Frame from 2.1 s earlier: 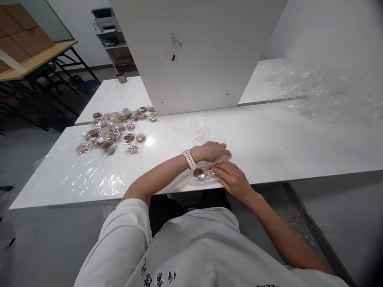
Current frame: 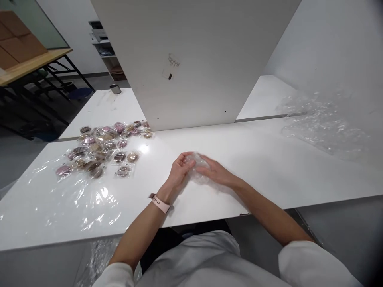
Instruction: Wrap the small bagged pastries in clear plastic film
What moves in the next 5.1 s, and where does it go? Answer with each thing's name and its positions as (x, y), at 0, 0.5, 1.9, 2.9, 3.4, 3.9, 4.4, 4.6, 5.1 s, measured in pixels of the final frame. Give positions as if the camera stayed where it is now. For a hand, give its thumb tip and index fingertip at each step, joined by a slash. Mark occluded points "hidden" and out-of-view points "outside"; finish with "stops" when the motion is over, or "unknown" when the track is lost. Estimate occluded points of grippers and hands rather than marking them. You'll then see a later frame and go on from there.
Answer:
film-wrapped pastry bundle: (198, 165) (240, 118) (255, 126) hidden hidden hidden hidden hidden hidden
clear plastic film sheet: hidden hidden (244, 203) (215, 193) (211, 176) (201, 178) (208, 180) (208, 180) (219, 188)
pair of bagged brown pastries: (128, 164) (128, 164) (128, 164) (128, 164) (128, 164) (129, 168) (154, 161) (170, 167) (208, 185)
left hand: (198, 161)/(194, 155) (203, 169)/(204, 159) (216, 192)/(208, 191) (191, 167)/(190, 160) (177, 167)/(176, 157) (140, 166)/(137, 160) (159, 160)/(162, 157) (212, 181)/(215, 172) (172, 251)/(179, 213)
right hand: (197, 169)/(193, 159) (243, 116)/(248, 106) unknown

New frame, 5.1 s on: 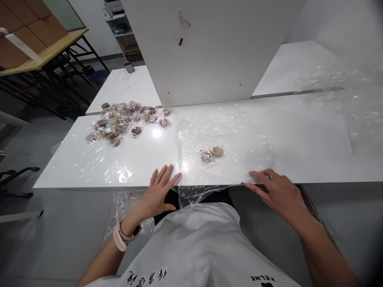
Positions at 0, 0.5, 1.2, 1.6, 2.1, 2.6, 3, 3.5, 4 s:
clear plastic film sheet: (220, 150) (216, 150) (215, 138) (212, 147) (209, 147) (206, 137) (211, 138) (224, 139) (206, 133)
pair of bagged brown pastries: (212, 155) (212, 155) (207, 149) (208, 148) (205, 148) (203, 138) (204, 139) (214, 141) hidden
left hand: (176, 204)/(183, 173) (174, 163)/(174, 172) (196, 160)/(199, 146) (190, 141)/(190, 145) (188, 149)/(192, 148) (178, 137)/(169, 128) (196, 130)/(201, 129) (213, 150)/(215, 138) (208, 144)/(214, 137)
right hand: (250, 183)/(249, 176) (252, 166)/(248, 167) (219, 160)/(213, 148) (227, 146)/(227, 152) (223, 149)/(216, 147) (208, 142)/(202, 134) (205, 147)/(200, 138) (246, 151)/(246, 146) (209, 134)/(208, 136)

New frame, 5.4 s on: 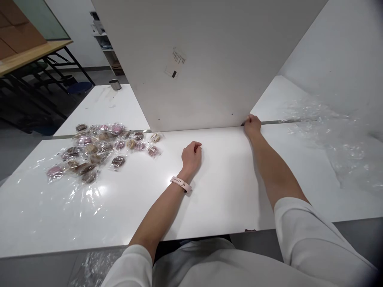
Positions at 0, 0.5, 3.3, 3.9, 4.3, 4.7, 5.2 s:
large clear plastic film sheet: hidden hidden (173, 235) (217, 195) (211, 196) (208, 193) (208, 193)
left hand: (198, 149)/(202, 148) (198, 150)/(202, 148) outside (187, 248)/(188, 234) (181, 277)/(182, 263) (143, 156)/(149, 135) (150, 157)/(158, 143)

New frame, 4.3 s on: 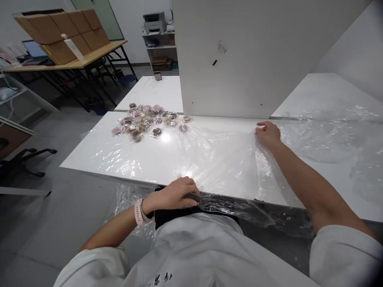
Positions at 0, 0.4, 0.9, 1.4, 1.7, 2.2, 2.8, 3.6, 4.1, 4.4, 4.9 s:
large clear plastic film sheet: (227, 167) (225, 164) (225, 164) (225, 164) (225, 164) (225, 164) (225, 164) (228, 162) (235, 159) (238, 159) (225, 159)
pair of bagged pastries, pink and yellow: (184, 124) (184, 124) (184, 123) (185, 124) (185, 124) (155, 98) (176, 122) (216, 167) (226, 159) (226, 158) (221, 159)
left hand: (198, 204)/(199, 199) (176, 129)/(183, 113) (180, 131)/(188, 122) unknown
right hand: (257, 128)/(256, 126) (213, 164)/(206, 154) (217, 164)/(209, 154) (217, 164)/(210, 153) (217, 164)/(209, 153) (216, 162)/(209, 153) (216, 141)/(211, 133) (256, 193)/(254, 192) (265, 180)/(263, 175) (241, 185)/(240, 169) (228, 160)/(229, 161)

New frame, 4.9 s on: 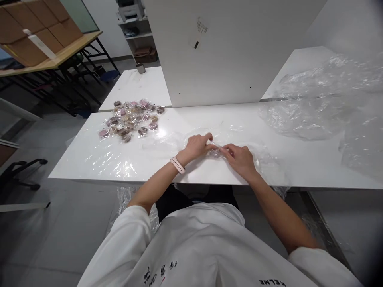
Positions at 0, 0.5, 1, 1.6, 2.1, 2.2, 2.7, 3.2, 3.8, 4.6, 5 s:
large clear plastic film sheet: (218, 148) (215, 147) (213, 142) (234, 153) (217, 142) (209, 138) (213, 141) (216, 145) (217, 134) hidden hidden
pair of bagged pastries, pink and yellow: (214, 149) (210, 147) (209, 140) (226, 152) hidden hidden hidden hidden hidden hidden hidden
left hand: (213, 146)/(212, 143) (208, 150)/(209, 144) (196, 147)/(196, 148) (221, 154)/(225, 146) (217, 156)/(218, 154) (217, 159)/(216, 156) (214, 162)/(220, 153) (218, 139)/(212, 139) (212, 127)/(209, 127) (216, 133)/(217, 131) (215, 133)/(217, 132)
right hand: (221, 149)/(222, 150) (217, 150)/(213, 146) (216, 140)/(219, 144) (230, 166)/(225, 160) (217, 145)/(214, 146) (203, 146)/(204, 148) (216, 156)/(212, 155) (223, 142)/(226, 141) (223, 129)/(221, 133) unknown

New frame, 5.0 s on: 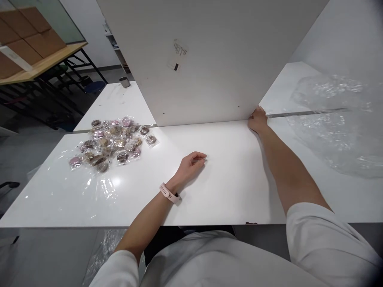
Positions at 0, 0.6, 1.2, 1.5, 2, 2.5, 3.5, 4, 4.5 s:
clear plastic film sheet: hidden (257, 179) (206, 193) (199, 190) (199, 190) (199, 190) (213, 191) (225, 189) (221, 211)
pair of bagged pastries, purple and tan: hidden (135, 149) (135, 149) (132, 150) (144, 145) (205, 185) (205, 195) stops
left hand: (204, 161)/(206, 158) (201, 153)/(198, 146) (192, 198)/(189, 198) (147, 154)/(135, 141) (145, 153)/(149, 146) (199, 185)/(216, 180) (200, 193)/(212, 187) (201, 195)/(213, 189) (174, 235)/(184, 226)
right hand: (249, 114)/(248, 106) (207, 221)/(201, 198) (215, 166)/(214, 154) (216, 158)/(213, 145) (212, 151)/(210, 143) (212, 150)/(210, 142) (240, 213)/(233, 193) (306, 206)/(310, 203) outside

